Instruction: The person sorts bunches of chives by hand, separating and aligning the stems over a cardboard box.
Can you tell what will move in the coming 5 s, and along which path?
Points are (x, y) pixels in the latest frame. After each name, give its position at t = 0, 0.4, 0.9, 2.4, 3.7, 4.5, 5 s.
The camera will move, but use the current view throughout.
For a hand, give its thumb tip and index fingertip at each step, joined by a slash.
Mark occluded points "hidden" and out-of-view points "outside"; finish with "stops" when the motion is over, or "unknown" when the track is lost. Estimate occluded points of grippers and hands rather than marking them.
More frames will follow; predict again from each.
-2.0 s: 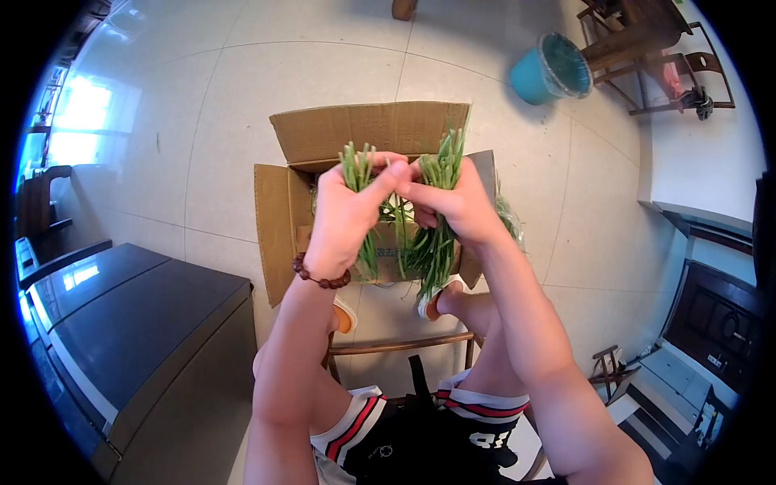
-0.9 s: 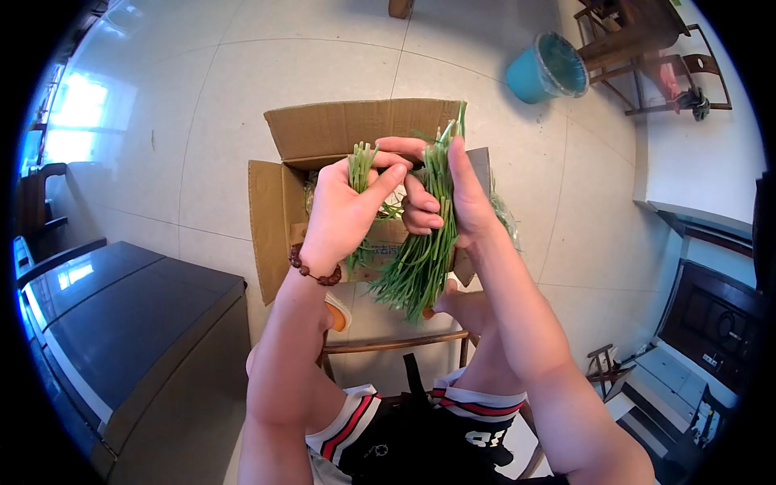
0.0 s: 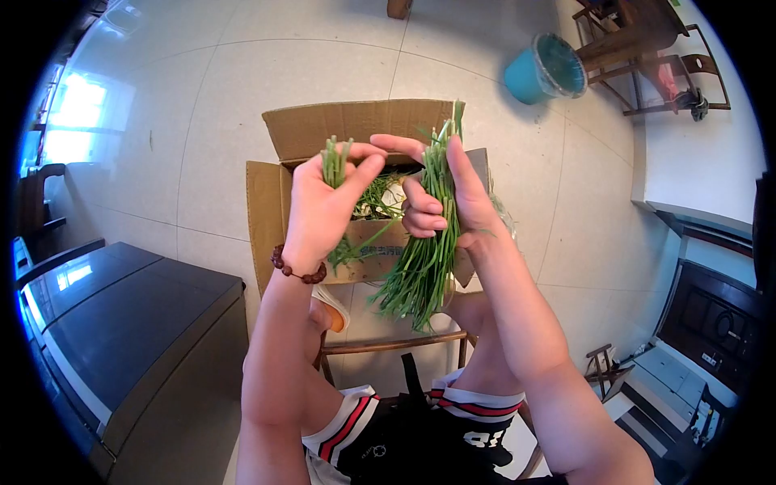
bunch of green chives: (336, 198) (357, 201) (354, 203) (296, 207) (319, 201) (307, 211) (314, 217)
bunch of green chives with uneven stems: (434, 227) (426, 227) (426, 226) (415, 218) (438, 205) (437, 206) (417, 214)
left hand: (376, 162)/(376, 154) (403, 178)/(405, 178) (396, 173)/(402, 178) (269, 132)/(301, 130) (310, 129)/(334, 151) (278, 131)/(298, 153) (294, 135)/(316, 161)
right hand: (458, 129)/(381, 143) (436, 133)/(370, 152) (421, 144)/(370, 154) (378, 197)/(375, 205) (404, 177)/(399, 180) (401, 169)/(404, 175) (375, 181)/(368, 184)

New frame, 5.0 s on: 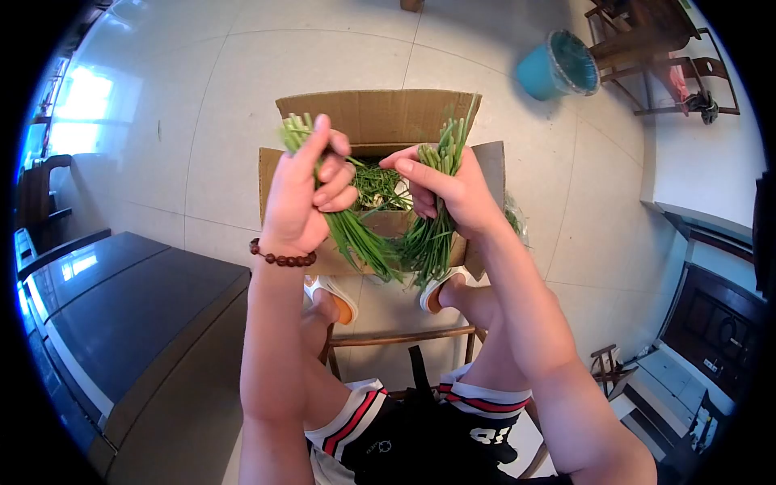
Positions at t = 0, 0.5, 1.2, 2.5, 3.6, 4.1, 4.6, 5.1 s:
bunch of green chives: (332, 204) (357, 203) (336, 200) (304, 277) outside outside outside outside
bunch of green chives with uneven stems: (439, 204) (426, 203) (444, 208) (458, 243) outside outside outside outside
left hand: (314, 119)/(336, 146) (370, 132)/(396, 152) (285, 117)/(298, 154) (219, 167)/(233, 222) outside outside outside unknown
right hand: (397, 168)/(388, 172) (389, 165)/(394, 175) (402, 162)/(394, 163) (419, 193)/(424, 194) unknown

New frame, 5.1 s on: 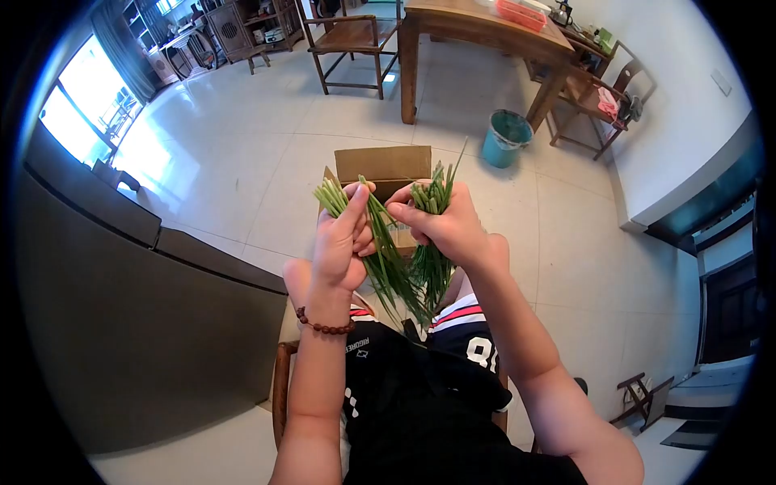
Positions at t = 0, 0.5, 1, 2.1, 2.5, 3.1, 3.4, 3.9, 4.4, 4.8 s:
bunch of green chives: (364, 240) (367, 237) (356, 195) (371, 176) (366, 177) (363, 177) (367, 177) (376, 174) (376, 174) (364, 168)
bunch of green chives with uneven stems: (435, 236) (424, 235) (403, 191) (408, 157) (397, 159) (404, 163) (402, 164) (398, 158) (398, 162) (405, 164)
left hand: (358, 188)/(369, 189) (372, 191)/(385, 191) (366, 163)/(374, 165) (379, 160)/(381, 170) (377, 163)/(377, 173) (373, 162)/(373, 173) (372, 158)/(375, 170) (380, 157)/(385, 168) (382, 155)/(384, 167) (359, 148)/(361, 159)
right hand: (394, 208)/(394, 209) (388, 205)/(389, 206) (375, 170)/(376, 176) (392, 151)/(393, 150) (381, 157)/(383, 157) (389, 156)/(392, 160) (385, 159)/(388, 161) (384, 151)/(387, 156) (381, 157)/(382, 159) (388, 157)/(390, 159)

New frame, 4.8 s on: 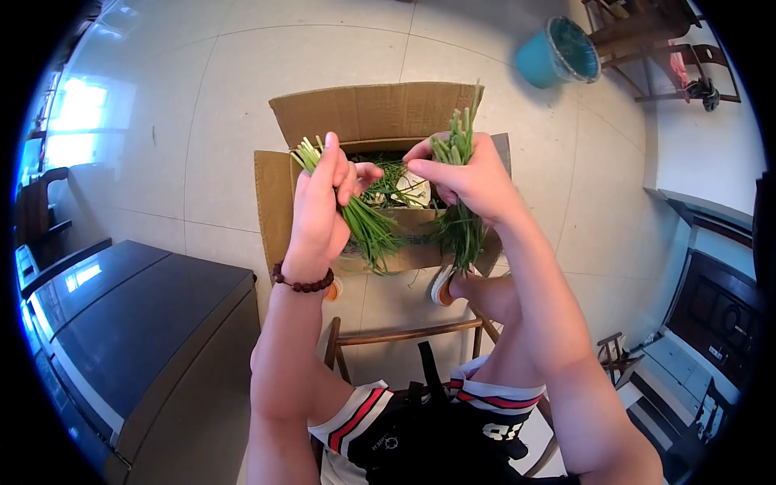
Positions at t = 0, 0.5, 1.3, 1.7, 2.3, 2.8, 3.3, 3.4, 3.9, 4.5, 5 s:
bunch of green chives: (347, 206) (351, 220) (324, 211) (303, 210) (291, 206) (295, 203) (308, 211) (306, 211) (305, 206) (295, 206) (302, 183)
bunch of green chives with uneven stems: (458, 194) (453, 201) (431, 207) (442, 200) (456, 199) (457, 200) (450, 200) (454, 196) (428, 202) (445, 196) (407, 201)
left hand: (324, 135)/(334, 178) (299, 131)/(310, 170) (246, 127)/(263, 164) (212, 143)/(225, 174) (183, 156)/(195, 183) (183, 153)/(196, 182) (198, 142)/(211, 177) (197, 142)/(210, 178) (199, 142)/(217, 174) (182, 151)/(200, 181) (208, 152)/(235, 167)
right hand: (412, 166)/(412, 161) (402, 180)/(410, 180) (390, 216)/(392, 214) (405, 190)/(406, 192) (415, 181)/(421, 181) (413, 186)/(410, 185) (409, 179)/(408, 177) (415, 169)/(414, 168) (389, 215)/(385, 208) (411, 186)/(409, 186) (376, 217)/(378, 206)

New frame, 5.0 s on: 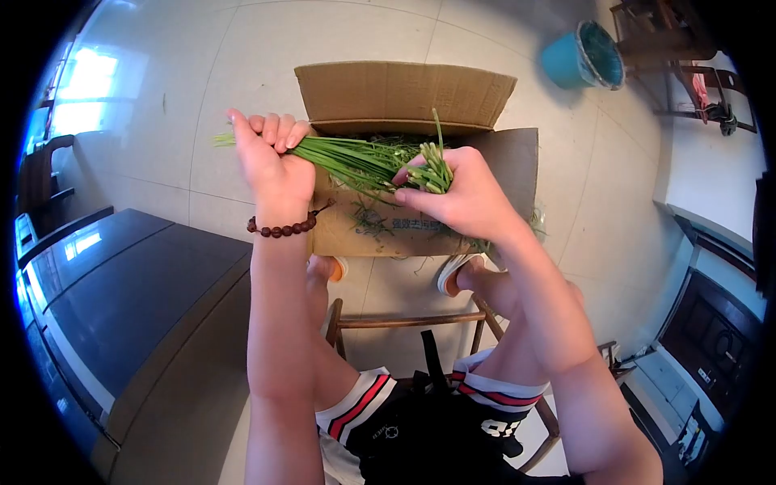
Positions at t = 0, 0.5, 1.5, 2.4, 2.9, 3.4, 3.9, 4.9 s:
bunch of green chives: (327, 155) (338, 158) (393, 165) (391, 170) (351, 170) (368, 195) (336, 188) (324, 177)
bunch of green chives with uneven stems: (440, 184) (444, 179) (469, 187) (478, 187) (494, 183) (526, 234) (521, 228) (470, 197)
left hand: (227, 114)/(257, 131) (256, 100)/(279, 126) (443, 144)/(437, 141) (424, 120)/(430, 131) (301, 89)/(319, 89) (317, 108)/(335, 106) (280, 114)/(297, 111) (274, 112)/(292, 112)
right hand: (406, 198)/(408, 186) (403, 173)/(401, 156) (433, 163)/(438, 150) (444, 134)/(435, 139) (474, 131)/(470, 134) (528, 178)/(524, 183) (503, 192)/(504, 187) (439, 167)/(438, 169)

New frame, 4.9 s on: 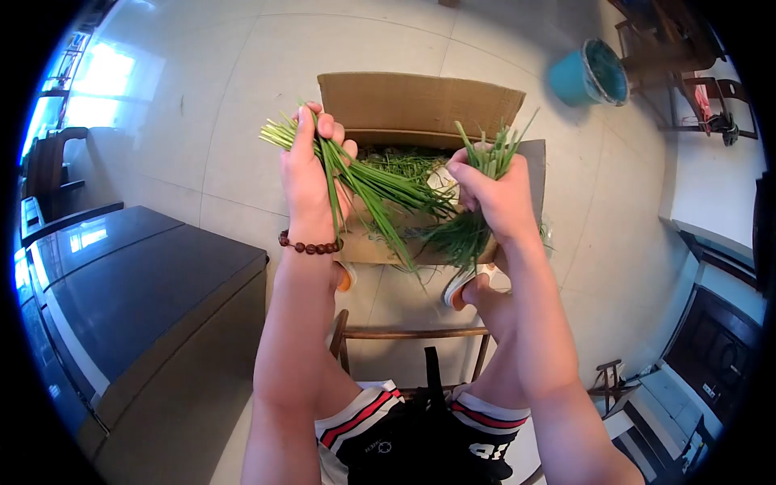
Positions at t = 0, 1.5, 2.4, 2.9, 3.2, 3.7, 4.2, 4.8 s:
bunch of green chives: (346, 173) (408, 195) (417, 197) (412, 192) (412, 189) (411, 188) (345, 178) (407, 187)
bunch of green chives with uneven stems: (483, 198) (474, 206) (473, 206) (483, 202) (480, 204) (479, 209) (512, 205) (500, 199)
left hand: (302, 109)/(318, 111) (438, 143)/(437, 151) (429, 143)/(446, 154) (414, 135)/(425, 161) (435, 141)/(434, 152) (439, 147)/(445, 153) (324, 106)/(339, 120) (428, 135)/(435, 151)
right hand: (453, 169)/(452, 171) (435, 175)/(440, 176) (440, 170)/(443, 176) (450, 162)/(458, 167) (451, 164)/(454, 179) (448, 178)/(448, 185) (488, 160)/(488, 169) (464, 164)/(464, 170)

